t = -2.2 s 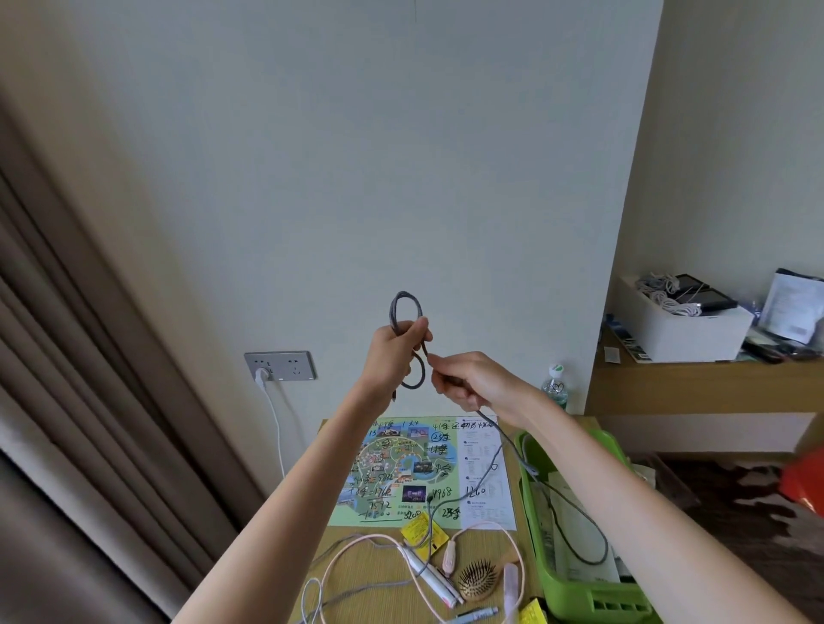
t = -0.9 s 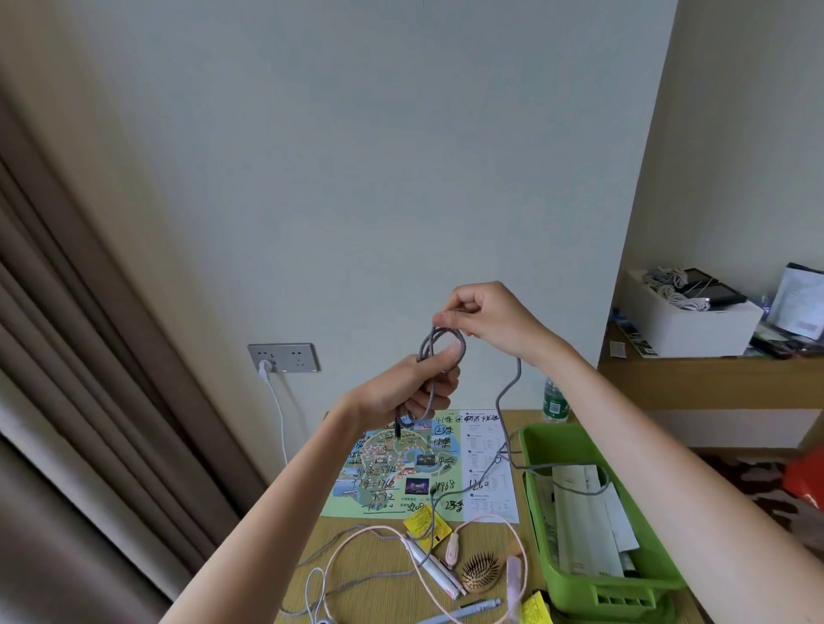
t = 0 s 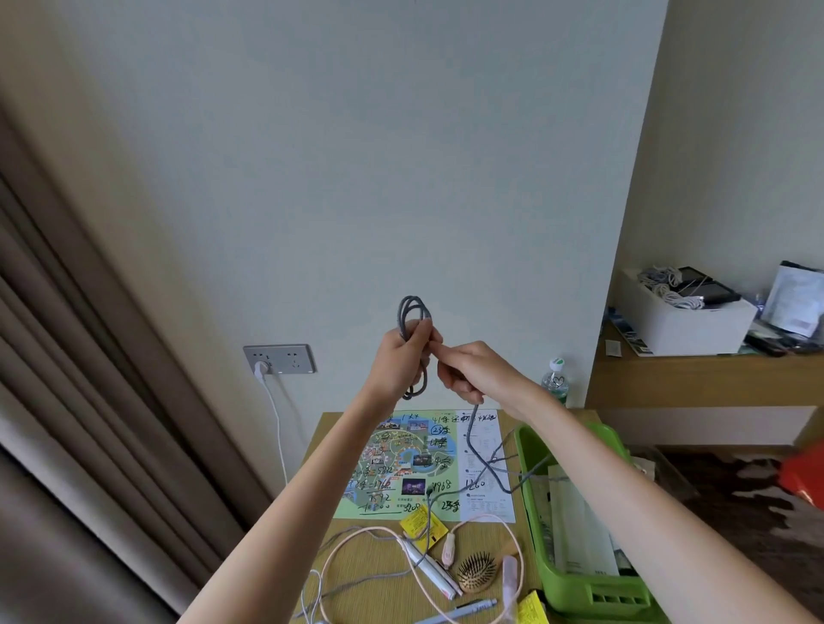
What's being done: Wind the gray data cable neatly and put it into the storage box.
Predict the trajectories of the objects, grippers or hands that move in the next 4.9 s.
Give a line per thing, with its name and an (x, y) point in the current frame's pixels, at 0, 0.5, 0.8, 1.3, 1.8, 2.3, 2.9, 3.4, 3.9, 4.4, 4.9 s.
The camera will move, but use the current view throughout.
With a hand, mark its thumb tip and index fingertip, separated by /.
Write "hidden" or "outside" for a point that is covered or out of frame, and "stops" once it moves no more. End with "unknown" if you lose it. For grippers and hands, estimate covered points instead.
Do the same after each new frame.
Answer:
gray data cable: (415, 342) (369, 350) (381, 362) (436, 368) (419, 348) (422, 344) (360, 334) (407, 364) (391, 348) (404, 337) (369, 328)
left hand: (426, 321)/(437, 344) (367, 321)/(372, 333) (386, 324)/(384, 354) (468, 352)/(442, 379) (429, 312)/(436, 343) (437, 312)/(447, 343) (367, 293)/(360, 327) (450, 332)/(413, 367) (406, 336)/(401, 348) (424, 304)/(430, 327) (368, 286)/(373, 309)
right hand: (430, 340)/(446, 382) (445, 368)/(467, 389) (458, 337)/(468, 352) (441, 316)/(450, 332) (475, 344)/(478, 371) (440, 370)/(469, 395) (459, 336)/(499, 348) (424, 305)/(433, 335) (456, 302)/(457, 335) (418, 326)/(429, 361) (429, 331)/(465, 361)

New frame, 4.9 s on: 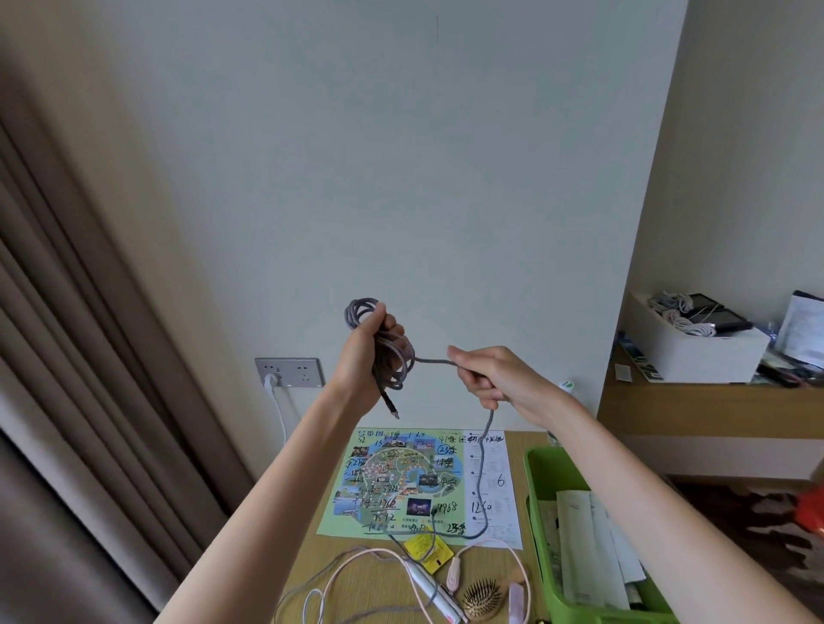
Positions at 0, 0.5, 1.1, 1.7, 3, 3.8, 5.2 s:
gray data cable: (385, 346) (397, 361) (422, 378) (408, 352) (350, 341) (355, 401) (271, 367)
left hand: (385, 305)/(390, 328) (416, 316)/(408, 358) (448, 368)/(444, 381) (424, 320)/(440, 333) (352, 297)/(350, 324) (390, 399)/(377, 391) (288, 344)/(291, 367)
right hand: (444, 351)/(479, 383) (458, 331)/(466, 350) (439, 326)/(452, 340) (437, 335)/(442, 369) (414, 333)/(435, 346) (367, 359)/(370, 365) (342, 359)/(349, 386)

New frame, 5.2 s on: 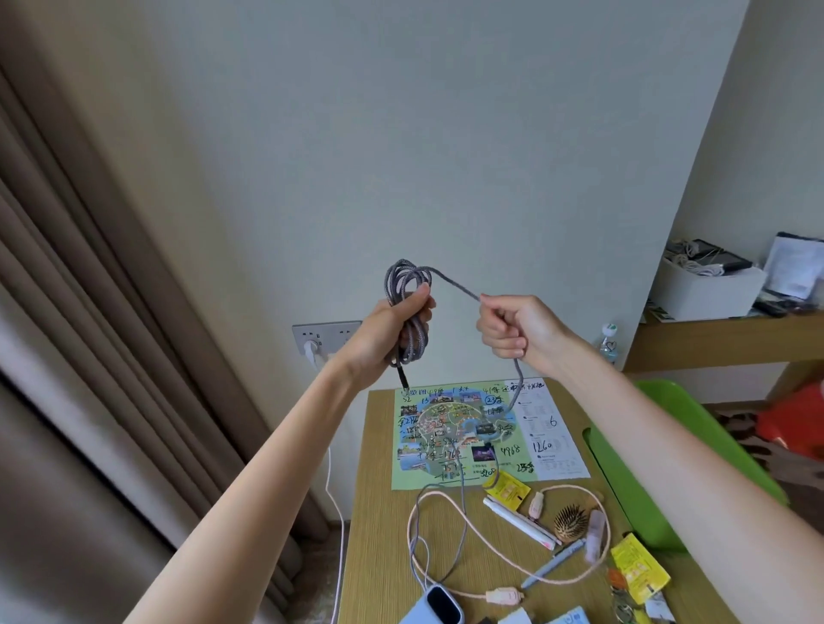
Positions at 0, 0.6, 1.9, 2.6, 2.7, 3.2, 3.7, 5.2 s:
gray data cable: (409, 313) (421, 298) (380, 290) (411, 316) (401, 306) (414, 287) (340, 276) (331, 324)
left hand: (429, 287)/(436, 311) (440, 276)/(449, 297) (397, 267)/(385, 294) (434, 295)/(419, 326) (421, 280)/(411, 311) (423, 264)/(438, 287) (339, 247)/(347, 264) (344, 337)/(324, 331)
right hand: (479, 301)/(503, 324) (448, 304)/(472, 328) (451, 278)/(448, 292) (439, 271)/(452, 283) (449, 269)/(458, 290) (431, 281)/(437, 315) (417, 327)/(427, 340) (342, 309)/(341, 307)

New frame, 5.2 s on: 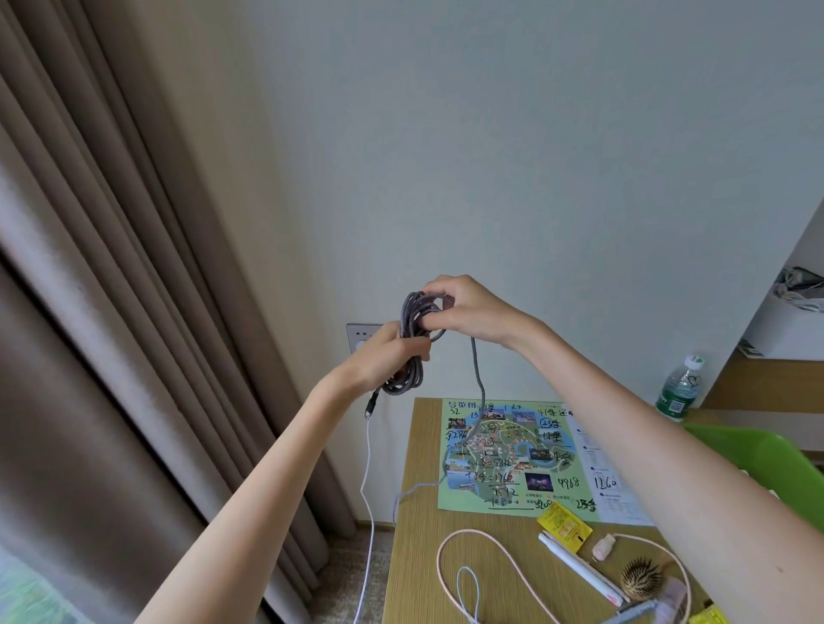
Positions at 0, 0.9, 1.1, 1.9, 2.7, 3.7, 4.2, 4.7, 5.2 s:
gray data cable: (412, 338) (426, 337) (412, 324) (423, 316) (382, 320) (443, 333) (437, 318) (419, 305) (430, 335)
left hand: (426, 354)/(406, 346) (450, 333)/(439, 361) (435, 317)/(422, 343) (440, 305)/(448, 325) (393, 313)/(386, 335) (468, 316)/(463, 347) (454, 295)/(473, 307) (433, 283)/(444, 307) (446, 319)/(445, 347)
right hand: (424, 322)/(424, 320) (463, 298)/(454, 314) (477, 310)/(472, 334) (442, 329)/(460, 365) (453, 304)/(466, 328) (498, 288)/(489, 323) (455, 311)/(478, 348) (462, 326)/(475, 354) (483, 318)/(495, 329)

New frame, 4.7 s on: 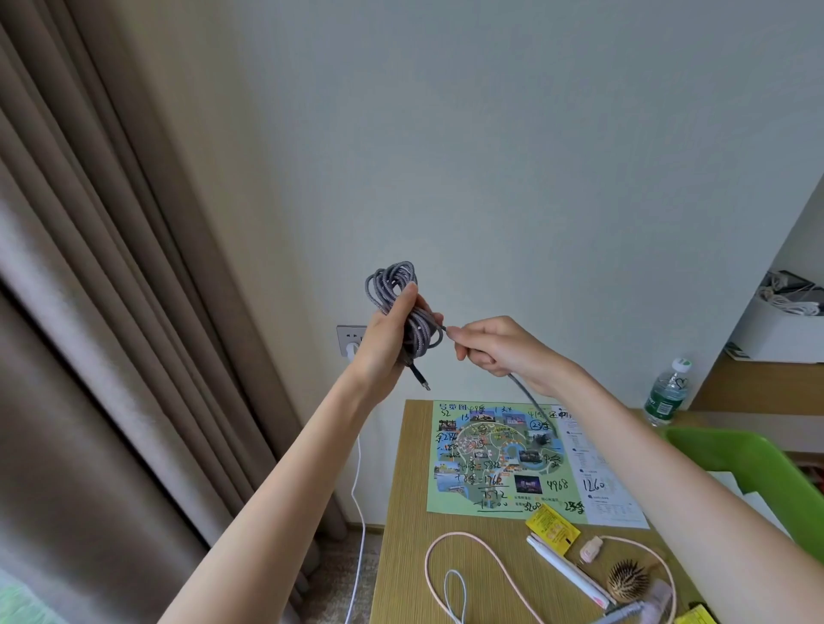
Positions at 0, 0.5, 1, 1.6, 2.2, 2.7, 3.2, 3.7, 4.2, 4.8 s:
gray data cable: (404, 309) (415, 339) (468, 377) (492, 355) (454, 322) (479, 386) (498, 371) (491, 354) (496, 373) (502, 388)
left hand: (418, 286)/(430, 310) (431, 322)/(431, 350) (500, 387)/(485, 394) (505, 381)/(478, 374) (469, 319)/(434, 322) (477, 362)/(482, 365) (500, 364)/(492, 380) (485, 350)/(478, 339) (494, 373)/(487, 381) (501, 396)/(499, 395)
right hand: (447, 330)/(460, 358) (468, 322)/(480, 333) (456, 334)/(462, 331) (475, 325)/(477, 337) (464, 348)/(458, 370) (462, 348)/(486, 364) (498, 331)/(493, 340) (497, 358)/(487, 348) (513, 355)/(497, 355) (491, 362)/(490, 363)

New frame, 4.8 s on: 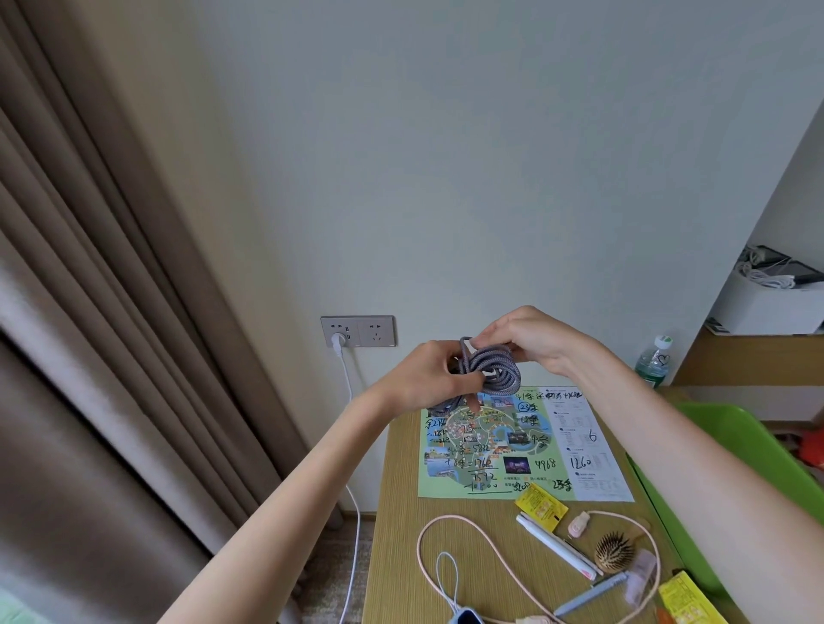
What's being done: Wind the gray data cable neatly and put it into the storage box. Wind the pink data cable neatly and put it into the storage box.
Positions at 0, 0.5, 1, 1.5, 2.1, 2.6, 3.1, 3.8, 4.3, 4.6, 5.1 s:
gray data cable: (484, 372) (485, 365) (477, 363) (484, 385) (634, 436) (818, 467) (803, 484) (755, 545) (787, 546) stops
left hand: (482, 380)/(481, 378) (493, 372)/(474, 345) (480, 364)/(469, 367) (488, 384)/(484, 398) (627, 442)/(611, 441) (811, 484)/(759, 443) (795, 507)/(772, 473) (718, 470)/(685, 457) (678, 462)/(668, 456) (587, 513)/(590, 513) (556, 590)/(554, 591)
right hand: (473, 346)/(472, 347) (483, 351)/(482, 353) (484, 330)/(481, 339) (496, 375)/(501, 367) (652, 401)/(661, 404) outside (792, 491)/(778, 482) (781, 562)/(761, 536) (749, 513)/(741, 498) (691, 493)/(680, 486) (645, 591)/(623, 579)

